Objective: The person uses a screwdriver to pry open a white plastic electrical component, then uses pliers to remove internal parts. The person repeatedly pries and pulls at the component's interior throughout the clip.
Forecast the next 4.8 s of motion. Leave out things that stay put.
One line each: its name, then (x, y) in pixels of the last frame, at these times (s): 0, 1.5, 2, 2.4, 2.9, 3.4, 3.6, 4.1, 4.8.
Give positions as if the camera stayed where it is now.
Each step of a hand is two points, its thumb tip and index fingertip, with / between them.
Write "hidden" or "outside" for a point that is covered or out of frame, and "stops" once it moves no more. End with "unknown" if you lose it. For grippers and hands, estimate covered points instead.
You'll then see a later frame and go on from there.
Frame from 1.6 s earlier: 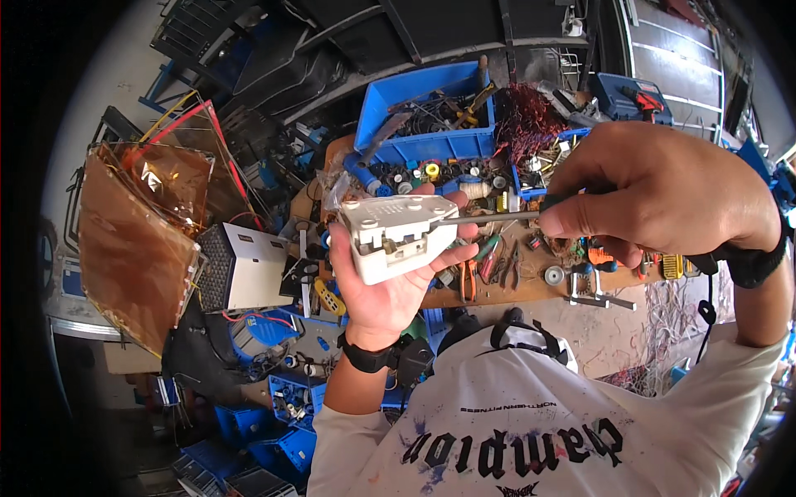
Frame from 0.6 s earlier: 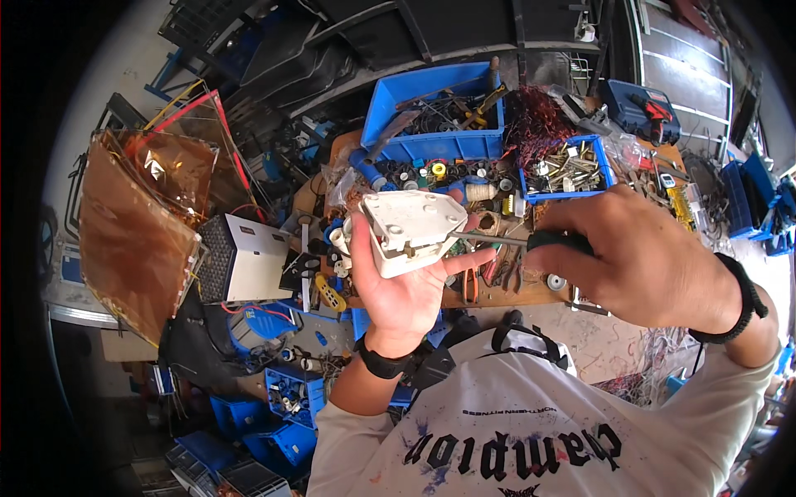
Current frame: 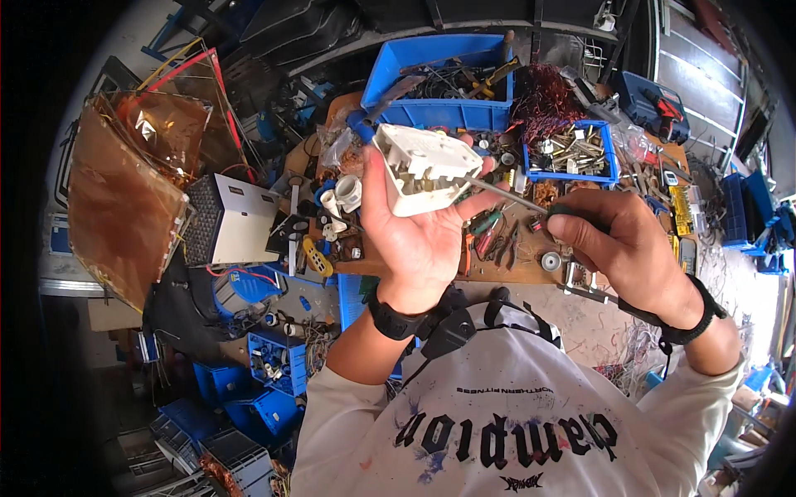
white plastic electrical plug housing: (425, 169) (438, 184) (431, 182) (434, 193) (439, 202) (438, 193) (434, 195) (419, 190) (399, 176)
green-handled flathead screwdriver: (541, 210) (500, 217) (495, 221) (490, 231) (490, 240) (496, 231) (493, 227) (471, 225) (438, 220)
left hand: (363, 150)/(439, 128) (405, 137)/(455, 158) (394, 151)/(426, 148) (397, 169)/(429, 158) (404, 177)/(432, 166) (408, 164)/(431, 157) (407, 165)/(429, 161) (393, 161)/(417, 164) (374, 150)/(394, 151)
right hand: (555, 226)/(555, 225) (508, 234)/(522, 228) (500, 229)/(505, 237) (492, 236)/(496, 258) (489, 244)/(491, 260) (497, 237)/(496, 253) (494, 235)/(496, 248) (477, 223)/(473, 245) (446, 213)/(439, 236)

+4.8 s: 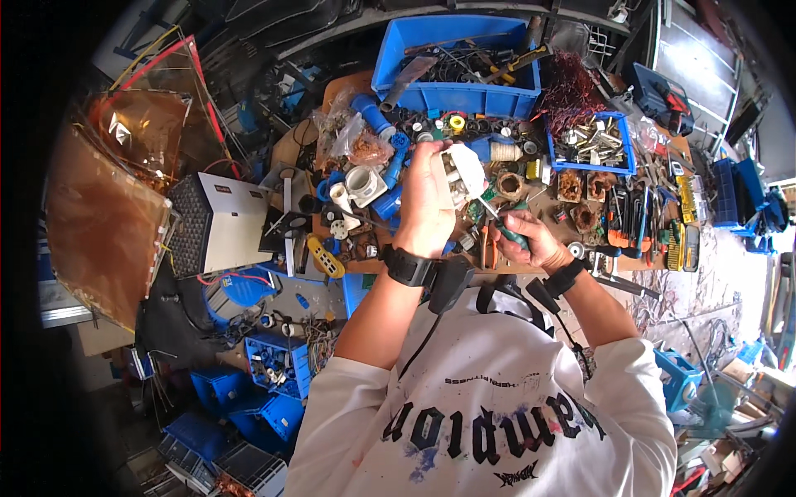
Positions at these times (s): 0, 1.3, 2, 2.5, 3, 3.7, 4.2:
white plastic electrical plug housing: (463, 174) (393, 143) (398, 138) (399, 139) (366, 134) (374, 133) (365, 140)
green-handled flathead screwdriver: (498, 221) (448, 209) (449, 207) (447, 197) (478, 200) (448, 196) (432, 197)
left hand: (434, 142)/(454, 144) (398, 144)/(375, 111) (349, 118)/(393, 109) (356, 126)/(382, 114) (317, 122)/(351, 110) (342, 120)/(349, 115) (336, 132)/(340, 124)
right hand: (509, 215)/(497, 239) (452, 211)/(440, 233) (446, 216)/(449, 234) (449, 199)/(450, 225) (485, 216)/(487, 236) (450, 209)/(466, 230) (437, 197)/(438, 226)

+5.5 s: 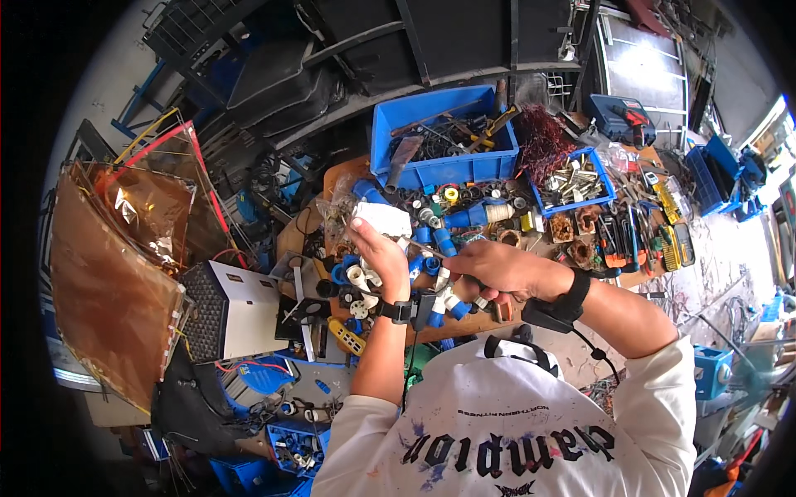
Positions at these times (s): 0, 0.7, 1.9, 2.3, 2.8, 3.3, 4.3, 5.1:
white plastic electrical plug housing: (384, 222) (377, 231) (376, 221) (385, 223) (384, 226) (409, 216) (406, 204) (420, 213)
green-handled flathead screwdriver: (445, 258) (431, 263) (427, 264) (435, 263) (446, 261) (476, 256) (456, 243) (474, 249)
left hand: (355, 220)/(363, 213) (349, 226)/(354, 223) (337, 220)/(374, 206) (342, 224)/(382, 206) (344, 221)/(376, 204) (363, 209)/(402, 192) (363, 200)/(393, 188) (379, 202)/(419, 192)
right hand: (447, 263)/(458, 285) (429, 279)/(447, 293) (424, 278)/(442, 273) (433, 279)/(449, 271) (449, 266)/(459, 282) (479, 261)/(485, 283) (456, 257)/(473, 254) (474, 262)/(487, 250)

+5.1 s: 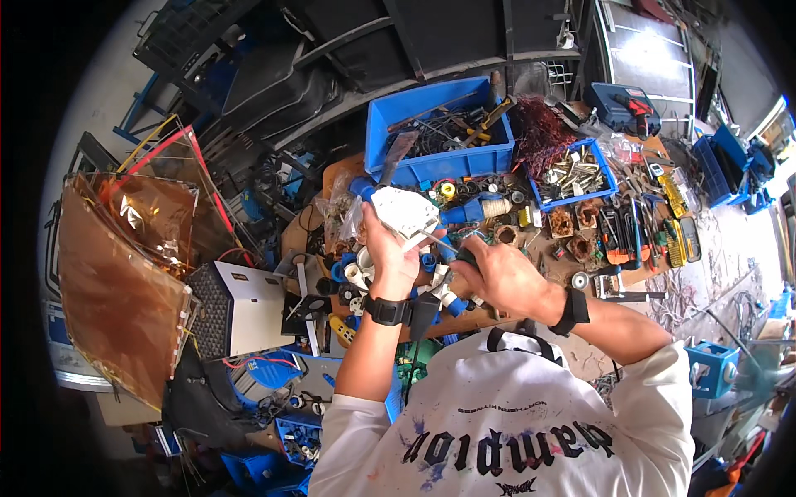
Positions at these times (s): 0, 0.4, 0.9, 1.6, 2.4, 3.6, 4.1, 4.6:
white plastic electrical plug housing: (405, 215) (413, 215) (412, 214) (499, 243) (542, 232) (558, 266) (573, 274) (566, 281)
green-handled flathead screwdriver: (456, 252) (470, 251) (493, 272) (619, 272) (667, 265) (693, 223) (633, 235) (589, 264)
left hand: (364, 205)/(404, 193) (367, 203)/(412, 190) (378, 197)/(419, 189) (463, 221)/(518, 200) (472, 205)/(554, 184) (512, 232)/(583, 213) (518, 240)/(602, 221) (501, 249)/(585, 218)
right hand: (456, 266)/(471, 253) (471, 268)/(488, 251) (506, 300)/(529, 281) (643, 297)/(648, 278) (695, 285)/(695, 251) (739, 261)/(732, 235) (673, 287)/(668, 281) (652, 296)/(647, 288)

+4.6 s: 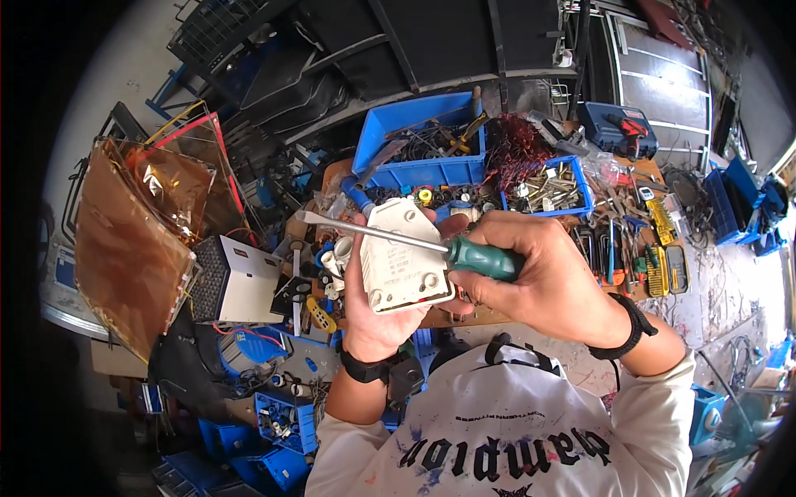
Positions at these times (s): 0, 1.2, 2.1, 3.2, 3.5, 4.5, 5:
white plastic electrical plug housing: (405, 257) (390, 256) (337, 313) (343, 275) (369, 255) (415, 247) (424, 256)
green-handled flathead screwdriver: (438, 247) (446, 200) (484, 279) stops
gray and red needle-nose pliers: (494, 286) (494, 286) (506, 295) (519, 281) (496, 258) (491, 318) (502, 317)
left hand: (348, 223)/(426, 204) (344, 227)/(407, 211) (321, 300)/(347, 294) (322, 259)/(357, 255) (344, 234)/(388, 229) (376, 199)/(444, 213) (386, 204)/(450, 221)
right hand: (472, 277)/(469, 268) (457, 243)/(457, 234) (483, 304)/(491, 299) (503, 285)/(512, 281) (477, 272)/(470, 263) (509, 312)/(500, 344) (507, 311)/(519, 336)

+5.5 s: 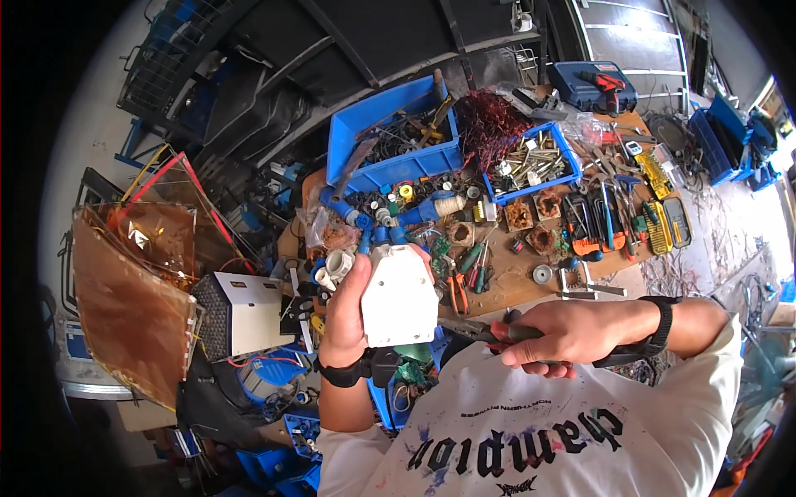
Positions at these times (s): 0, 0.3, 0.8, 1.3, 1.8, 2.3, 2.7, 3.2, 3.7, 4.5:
white plastic electrical plug housing: (399, 297) (400, 310) (395, 302) (385, 302) (380, 290) (384, 293) (397, 306) (395, 281) (406, 271) (401, 255)
gray and red needle-nose pliers: (500, 333) (510, 340) (504, 326) (495, 319) (491, 303) (495, 328) (509, 333) (509, 322) (495, 314) (474, 297)
left hand: (349, 248)/(422, 255) (343, 260)/(419, 266) (327, 264)/(397, 250) (323, 265)/(389, 251) (328, 252)/(394, 241) (327, 254)/(392, 242) (335, 266)/(401, 255) (346, 254)/(399, 242) (339, 257)/(403, 240) (345, 251)/(393, 224)
right hand: (501, 360)/(533, 368) (514, 366)/(555, 369) (513, 359)/(536, 358) (519, 328)/(529, 309) (515, 301)/(522, 284) (496, 352)/(530, 369) (522, 361)/(547, 365) (519, 350)/(519, 359) (502, 345)/(509, 346) (474, 322)/(476, 324)

